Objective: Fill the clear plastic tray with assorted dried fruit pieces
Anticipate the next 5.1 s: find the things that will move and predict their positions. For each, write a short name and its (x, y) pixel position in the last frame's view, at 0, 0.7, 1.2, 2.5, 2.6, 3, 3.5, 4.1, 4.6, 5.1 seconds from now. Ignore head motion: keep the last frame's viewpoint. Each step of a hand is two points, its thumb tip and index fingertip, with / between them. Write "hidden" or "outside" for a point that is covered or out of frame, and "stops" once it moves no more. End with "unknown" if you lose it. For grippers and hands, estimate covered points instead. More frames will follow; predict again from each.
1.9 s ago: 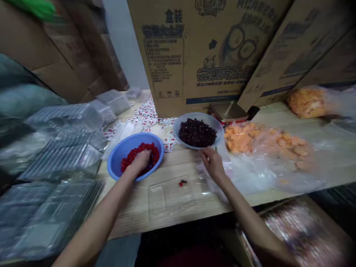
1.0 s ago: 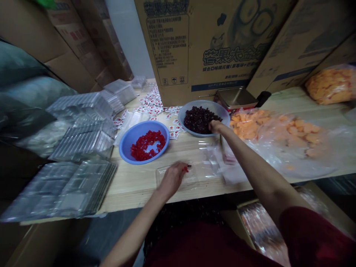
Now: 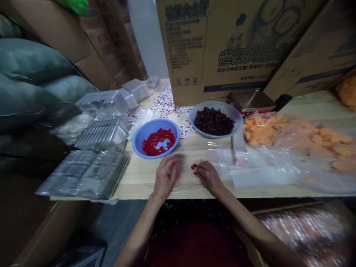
red dried fruit pieces: hidden hidden hidden (191, 166) (196, 174) (195, 179) stops
small white and red sachet: hidden hidden hidden hidden hidden hidden hidden (187, 158) (183, 171) (183, 170)
left hand: (175, 163)/(179, 160) (154, 145)/(155, 144) (155, 142)/(156, 141) (187, 164)/(187, 164) (197, 176)/(198, 175) (196, 180)/(198, 182) (190, 139)/(190, 133) (184, 158)/(190, 156) (185, 159)/(185, 156) (193, 151)/(194, 149)
right hand: (196, 171)/(194, 173) (215, 164)/(210, 164) (202, 170)/(198, 171) (195, 175)/(193, 167) (198, 177)/(197, 174) (199, 181)/(196, 183) (208, 171)/(204, 172) (195, 154)/(192, 153) (192, 154)/(193, 155) (197, 151)/(195, 149)

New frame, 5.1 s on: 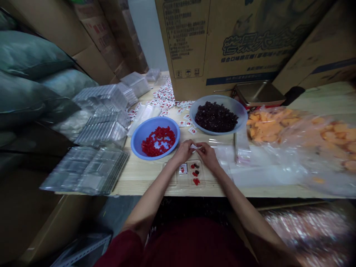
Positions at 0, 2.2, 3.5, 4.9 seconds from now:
small white and red sachet: (194, 147) (183, 180) stops
orange dried fruit slices: hidden outside (175, 171) (165, 178)
right hand: (198, 150)/(196, 147) outside (179, 166)/(175, 165) (173, 127)/(159, 129)

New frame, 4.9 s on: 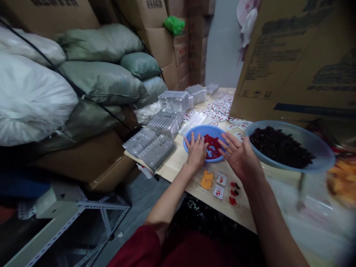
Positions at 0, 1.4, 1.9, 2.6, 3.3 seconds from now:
left hand: (218, 149)/(219, 136) (163, 154)/(162, 158) (163, 156)/(163, 158) (165, 153)/(161, 157) (163, 156)/(163, 157)
right hand: (242, 136)/(222, 134) (245, 206)/(237, 198) (241, 211)/(234, 201) (228, 200)/(224, 193) (230, 205)/(226, 198)

